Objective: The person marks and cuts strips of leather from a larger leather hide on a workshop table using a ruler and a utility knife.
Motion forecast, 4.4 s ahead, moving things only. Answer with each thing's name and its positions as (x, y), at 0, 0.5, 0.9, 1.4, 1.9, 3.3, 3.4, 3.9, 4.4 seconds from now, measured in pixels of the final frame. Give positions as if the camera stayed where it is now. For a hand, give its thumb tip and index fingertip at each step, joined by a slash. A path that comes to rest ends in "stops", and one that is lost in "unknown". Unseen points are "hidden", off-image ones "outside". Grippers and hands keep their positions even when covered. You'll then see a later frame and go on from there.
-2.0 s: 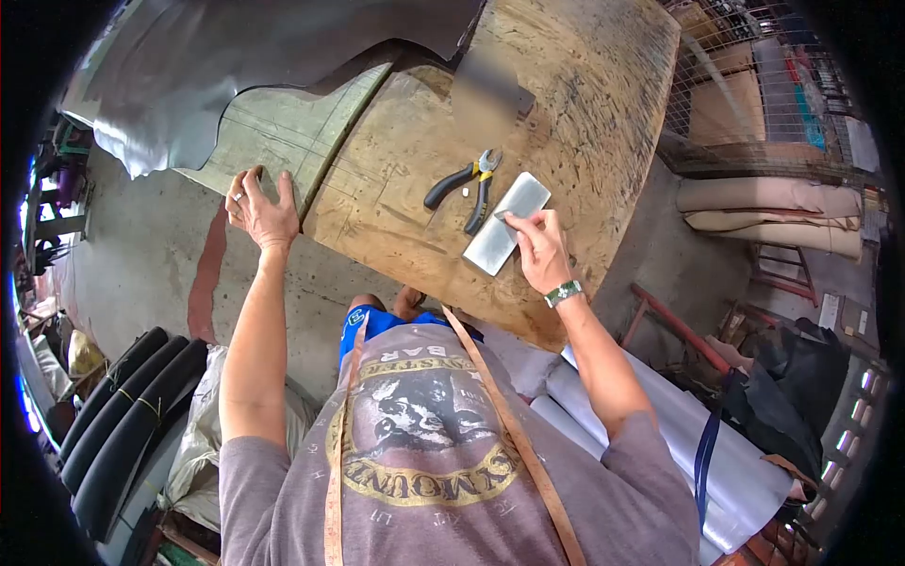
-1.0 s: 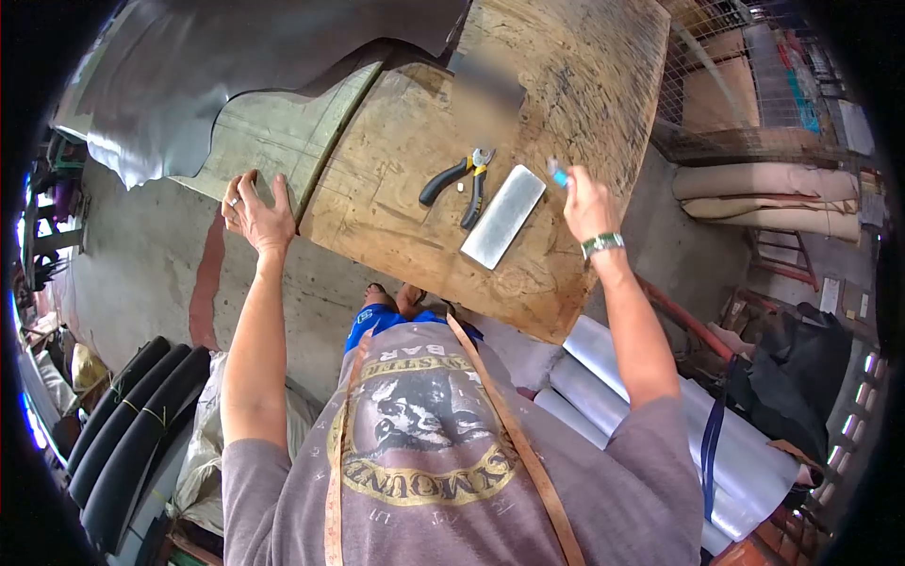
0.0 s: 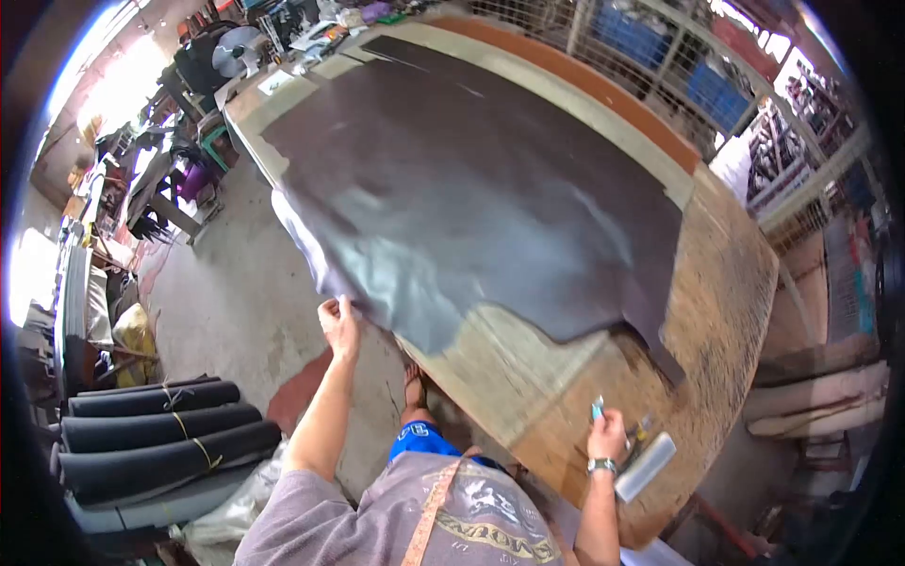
large dark brown leather hide: (474, 205) (415, 181) (387, 159) (370, 156) (329, 149) (329, 162) (340, 169) (416, 211) (409, 271)
long metal ruler: (665, 362) (665, 362) (665, 362) (665, 362) (665, 362) (665, 362) (665, 362) (665, 362) (619, 332)
left hand: (347, 296)/(338, 299) (310, 250)/(313, 260) (284, 208)/(287, 211) (287, 178)/(288, 183) (250, 182)/(252, 185) (238, 171)/(241, 178) (241, 175)/(242, 188) (345, 151)/(335, 133) (443, 196)/(437, 160)
right hand: (599, 418)/(603, 414) (581, 352)/(591, 360) (585, 306)/(582, 307) (531, 287)/(547, 299) (438, 298)/(428, 313) (382, 316)/(383, 325) (380, 319)/(379, 328) (541, 343)/(537, 349) (628, 315)/(649, 308)

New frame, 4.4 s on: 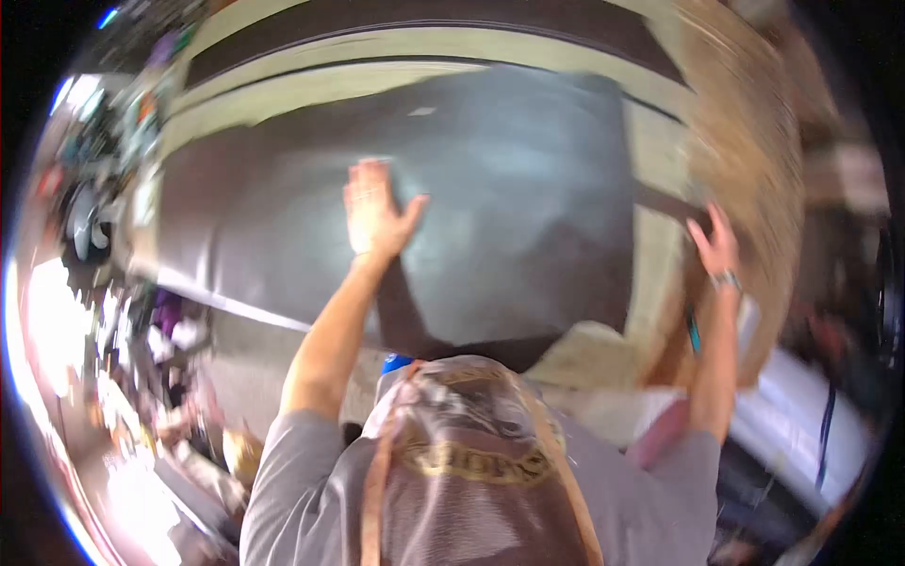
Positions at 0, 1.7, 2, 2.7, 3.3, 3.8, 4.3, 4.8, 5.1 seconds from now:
large dark brown leather hide: (424, 212) (424, 212) (424, 212) (424, 212) (424, 212) (424, 212) (424, 212) (326, 234) (295, 246)
long metal ruler: (670, 207) hidden hidden (454, 100) (415, 144) (385, 136) (446, 89) stops

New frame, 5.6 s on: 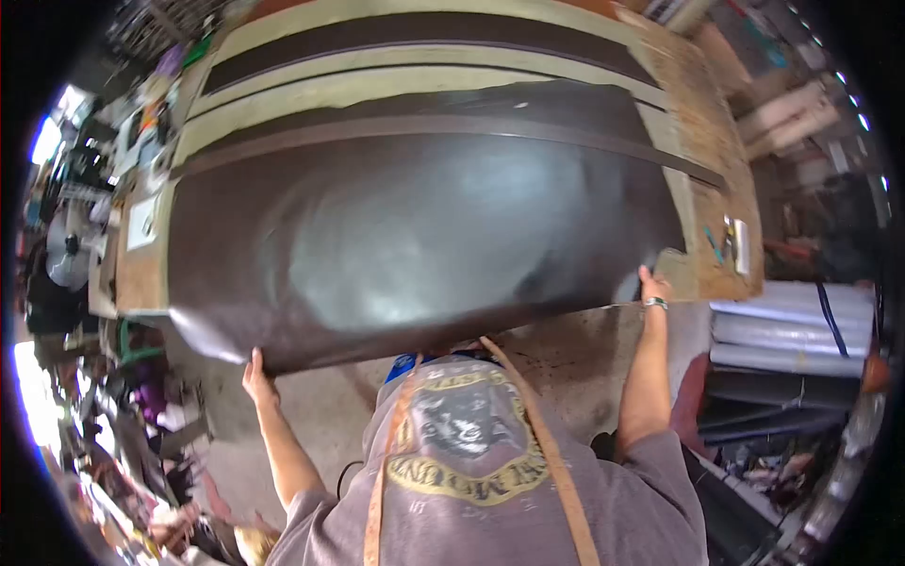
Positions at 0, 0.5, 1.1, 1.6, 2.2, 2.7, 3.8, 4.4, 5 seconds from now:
large dark brown leather hide: (424, 226) (427, 227) (429, 231) (402, 230) (396, 227) (390, 234) (378, 233) (339, 223) (328, 218)
left hand: (255, 350)/(260, 348) (248, 350)/(252, 352) (248, 352)/(251, 352) (245, 354)/(250, 351) (251, 358)/(252, 355) (250, 357)/(252, 355) (175, 262)/(161, 282) (165, 263)/(167, 288) (166, 267)/(165, 289)
right hand: (640, 267)/(650, 282) (644, 274)/(652, 295) (648, 284)/(647, 289) (649, 283)/(648, 283) (652, 282)/(651, 281) (651, 283)/(653, 283) (652, 282)/(663, 301) (651, 284)/(651, 291) (634, 265)/(643, 269)

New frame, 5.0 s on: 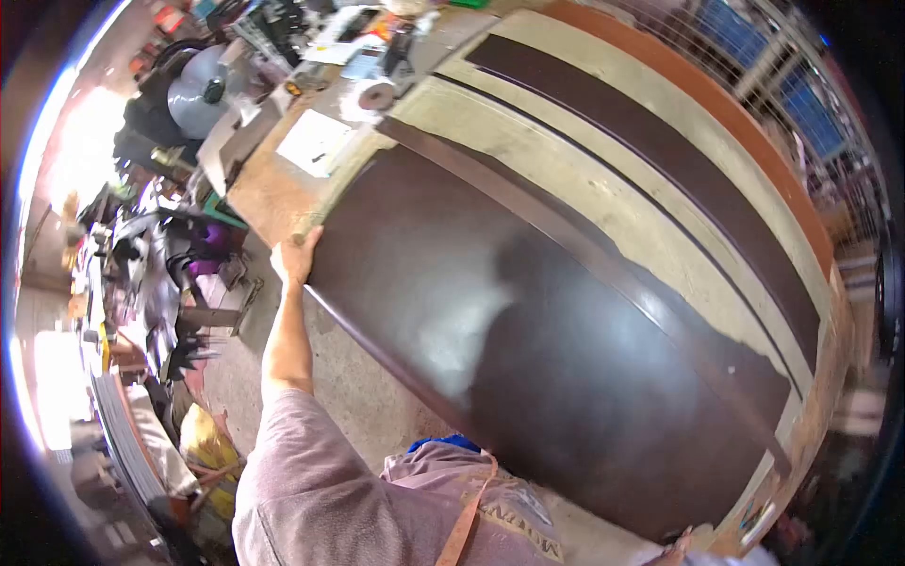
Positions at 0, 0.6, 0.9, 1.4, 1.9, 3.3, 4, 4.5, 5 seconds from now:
blue utility knife: (745, 516) (745, 516) (745, 516) (745, 516) hidden (747, 508) (744, 519) (757, 507) (761, 505)
large dark brown leather hide: (537, 340) (628, 399) (676, 424) (662, 413) (664, 415) (535, 341) stops
long metal ruler: (601, 265) (601, 265) (601, 265) (725, 380) (722, 373) (607, 264) stops
left hand: (319, 230)/(303, 249) (411, 252)/(379, 230) (671, 385)/(682, 348) (712, 393)/(722, 352) (710, 394)/(719, 353) (729, 497)/(749, 466) (751, 449)/(765, 417) (757, 448)/(763, 414) (746, 441)/(753, 408)
right hand: (692, 511)/(694, 512) (691, 530)/(682, 532) (745, 503)/(747, 504) (788, 384)/(788, 395) (792, 381)/(786, 392) (746, 521)/(752, 517) (750, 519)/(752, 511) (767, 499)/(761, 497) (764, 497)/(756, 496)

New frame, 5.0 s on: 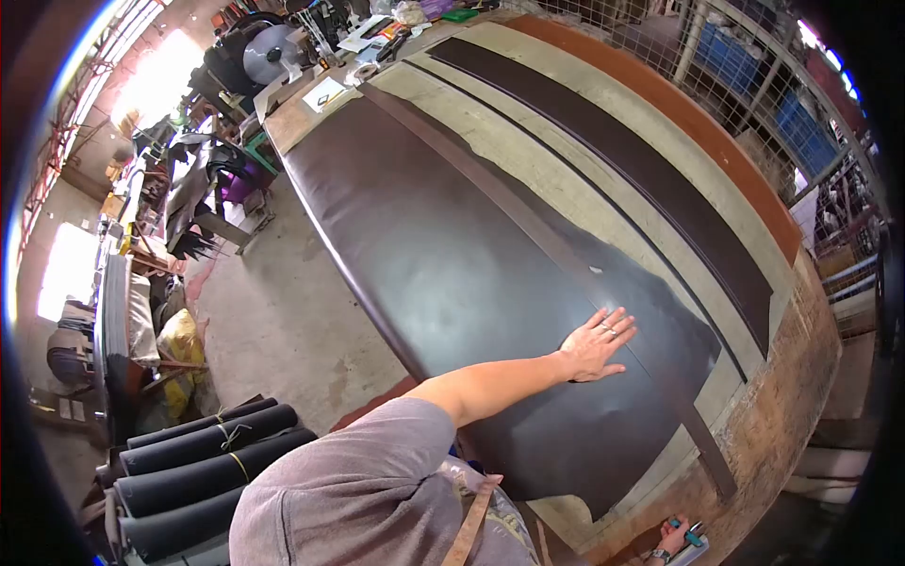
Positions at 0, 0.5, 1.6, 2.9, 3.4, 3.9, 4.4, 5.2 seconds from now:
blue utility knife: (686, 532) (683, 469) (388, 72) (400, 79) (435, 100) (453, 117) (572, 210) (669, 330)
left hand: (623, 367)/(631, 324) (426, 136)/(410, 118) (383, 106)/(365, 92) (389, 110)/(369, 92) (407, 125)/(386, 103) (459, 171)/(423, 135) (467, 180)/(436, 143) (583, 295)/(540, 238)
right hand: (689, 517)/(679, 515) (667, 451)/(670, 455) (367, 75)/(377, 81) (383, 89)/(389, 91) (409, 108)/(417, 110) (439, 126)/(444, 127) (538, 211)/(543, 213) (643, 327)/(647, 326)

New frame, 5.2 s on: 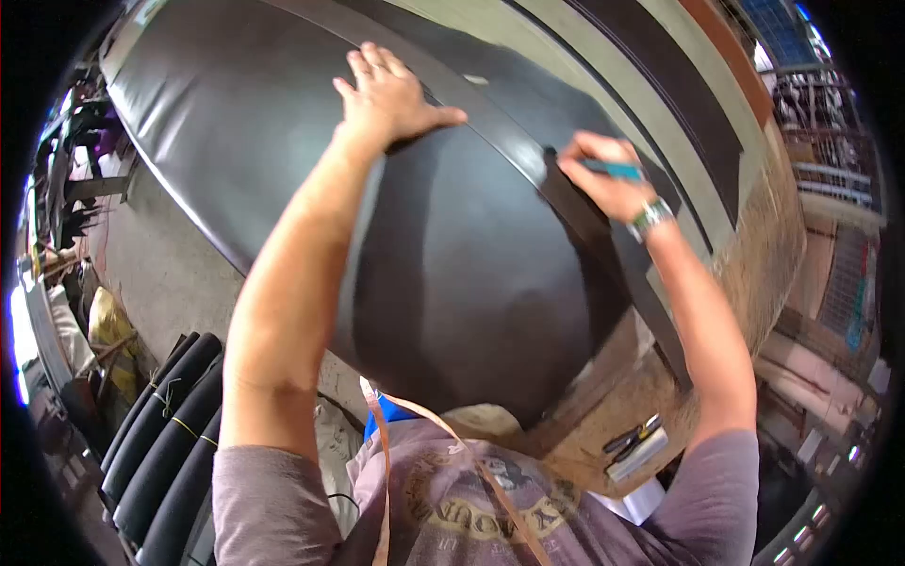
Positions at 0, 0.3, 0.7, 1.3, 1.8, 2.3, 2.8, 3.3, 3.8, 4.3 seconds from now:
blue utility knife: (608, 168) (599, 140) (699, 314) (591, 391) (623, 364) hidden hidden hidden hidden hidden
tapered dark leather offcut strip: hidden hidden hidden (583, 128) (447, 86) (140, 283) (108, 316) (68, 290) (60, 217) hidden
left hand: (458, 117)/(379, 47) (595, 253)/(536, 175) (604, 267)/(554, 196) (572, 175)/(545, 119) (524, 147)/(503, 125) (118, 298)/(141, 274) (103, 369)/(101, 333) (82, 341)/(86, 331) (69, 302)/(74, 307) (39, 288)/(40, 297)
right hand: (563, 160)/(570, 160) (564, 158)/(565, 154) (668, 304)/(676, 298) (599, 399)/(611, 387) (607, 376)/(622, 377) (603, 343)/(626, 343) (132, 301)/(133, 314) (60, 250)/(63, 256) (64, 163)/(66, 165) unknown

